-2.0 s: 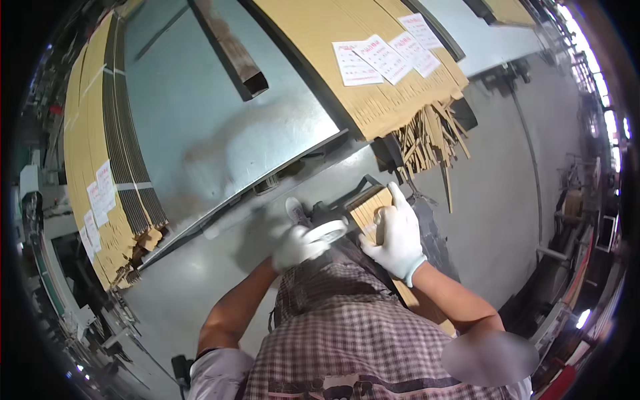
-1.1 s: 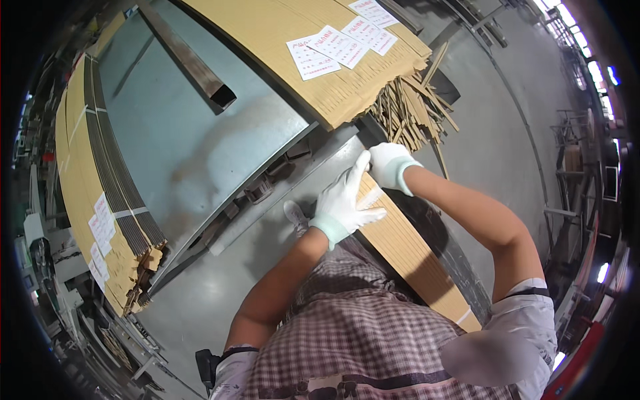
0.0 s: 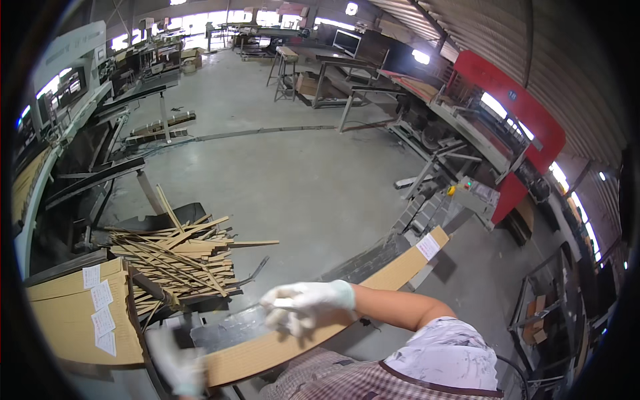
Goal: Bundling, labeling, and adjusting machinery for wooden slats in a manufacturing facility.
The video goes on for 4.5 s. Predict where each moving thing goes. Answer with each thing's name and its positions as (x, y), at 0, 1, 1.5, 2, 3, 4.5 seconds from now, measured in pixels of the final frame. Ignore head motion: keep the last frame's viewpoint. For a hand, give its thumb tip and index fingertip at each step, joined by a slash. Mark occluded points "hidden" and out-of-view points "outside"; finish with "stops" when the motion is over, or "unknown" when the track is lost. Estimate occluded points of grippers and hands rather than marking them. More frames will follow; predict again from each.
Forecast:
white tape roll: (283, 302) outside outside outside outside (378, 109)
labeled bundle of wooden slats: (335, 322) outside outside hidden hidden hidden
left hand: (195, 350)/(168, 329) outside outside unknown
right hand: (280, 307)/(264, 307) outside outside outside outside (381, 109)/(375, 106)

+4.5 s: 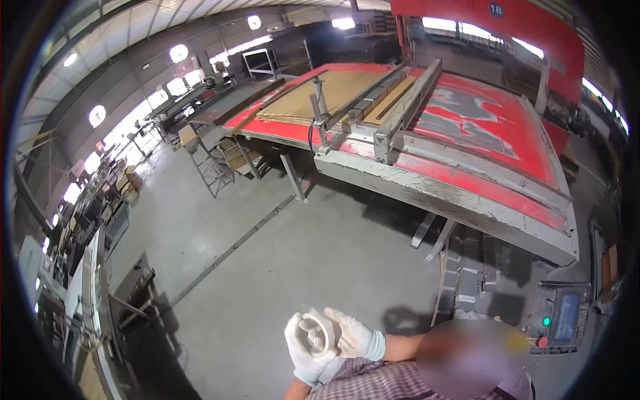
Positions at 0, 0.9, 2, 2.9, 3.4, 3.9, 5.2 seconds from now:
white tape roll: (315, 335) (403, 128) (323, 202) (462, 216) (477, 182) (407, 129) hidden
long dark metal bar: (385, 97) (389, 96) (366, 130) (438, 185) (450, 170) (426, 141) (426, 141)
long taped gray and brown block: (374, 94) (374, 94) (374, 94) (374, 94) (374, 94) (374, 94) (375, 147)
left hand: (341, 356)/(307, 320) (299, 166)/(304, 163) (366, 143)/(363, 145) (436, 177)/(438, 183) (373, 190)/(375, 196) (330, 203)/(333, 208) (372, 163)/(380, 166)
right hand: (324, 321)/(305, 320) (384, 119)/(395, 119) (317, 184)/(328, 192) (453, 208)/(457, 209) (469, 175)/(470, 175) (395, 127)/(397, 125) unknown

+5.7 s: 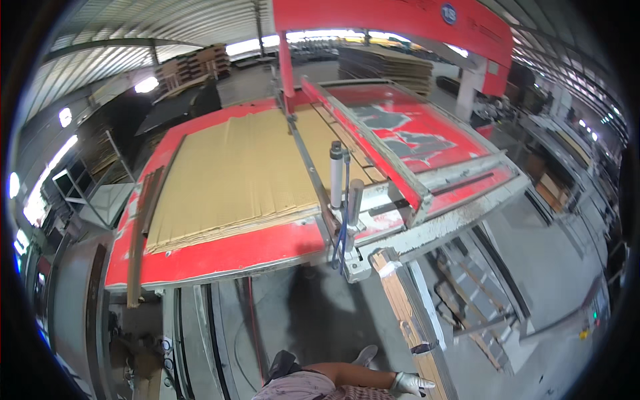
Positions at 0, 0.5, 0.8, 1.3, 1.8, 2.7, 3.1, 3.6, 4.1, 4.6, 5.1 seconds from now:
long taped gray and brown block: (415, 335) outside hidden hidden hidden hidden hidden hidden hidden hidden hidden
left hand: (426, 389)/(428, 394) outside outside outside unknown

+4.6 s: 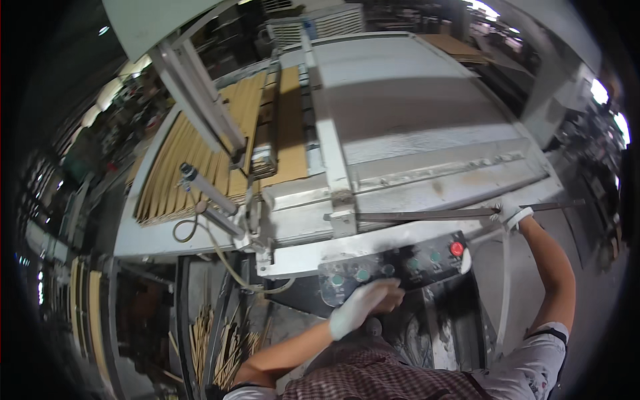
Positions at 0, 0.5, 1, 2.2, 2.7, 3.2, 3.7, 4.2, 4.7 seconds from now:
white tape roll: (520, 217) (456, 197) (433, 151) (317, 142) (280, 229) (232, 363) outside (209, 377) outside
long dark metal bar: (440, 214) (401, 204) (429, 177) (429, 177) hidden hidden hidden hidden hidden
long gray block with tape bands: (266, 120) (266, 120) (266, 120) (279, 111) (307, 75) (81, 211) outside hidden hidden
left hand: (382, 289)/(396, 284) (299, 343)/(308, 338) (273, 325)/(280, 320) (242, 329)/(246, 331) (238, 313)/(244, 316) (205, 355)/(208, 337) outside outside outside
right hand: (492, 220)/(488, 213) (434, 193)/(439, 191) (393, 130)/(393, 126) (289, 132)/(291, 128) (338, 155)/(339, 131) (238, 379)/(207, 333) outside (209, 393)/(214, 389) unknown

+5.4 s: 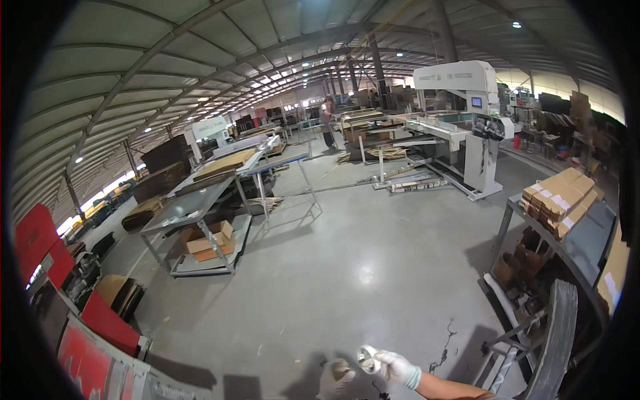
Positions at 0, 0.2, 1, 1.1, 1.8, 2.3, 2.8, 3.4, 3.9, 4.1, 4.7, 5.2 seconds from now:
white tape roll: (368, 360) (344, 318) (365, 194) (362, 183) (353, 139) (342, 135) (337, 137) (335, 127) (333, 123) (331, 124) (333, 128) hidden
left hand: (356, 374)/(345, 361) (350, 326)/(335, 310) (367, 195)/(366, 191) (362, 183)/(360, 179) (349, 150)/(349, 148) (337, 135)/(336, 134) (335, 134)/(336, 134) (335, 126)/(335, 127) (333, 122)/(334, 123) (328, 125)/(331, 125) (333, 126)/(333, 127) (334, 124)/(335, 124)
right hand: (376, 353)/(363, 350) (354, 316)/(346, 309) (365, 197)/(363, 194) (362, 186)/(358, 185) (361, 135)/(354, 138) (346, 133)/(343, 132) (343, 135)/(339, 139) (335, 125)/(334, 127) (333, 123)/(332, 124) (331, 122)/(331, 123) (334, 128)/(334, 129) (335, 126)/(335, 127)

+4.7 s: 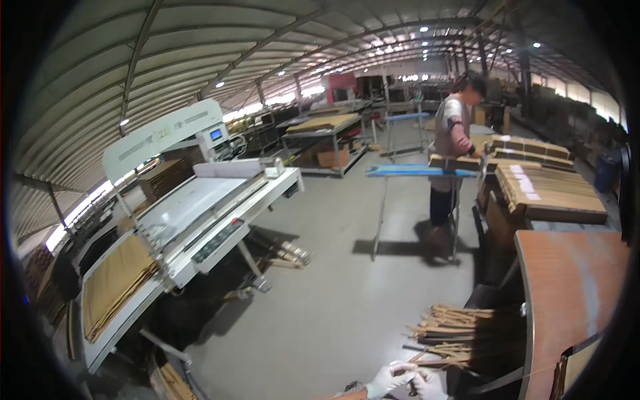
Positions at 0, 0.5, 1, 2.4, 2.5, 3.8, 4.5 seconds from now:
left hand: (415, 374)/(418, 368) (433, 362)/(437, 361) outside outside unknown
right hand: (415, 379)/(411, 380) (432, 368)/(427, 370) outside outside outside unknown

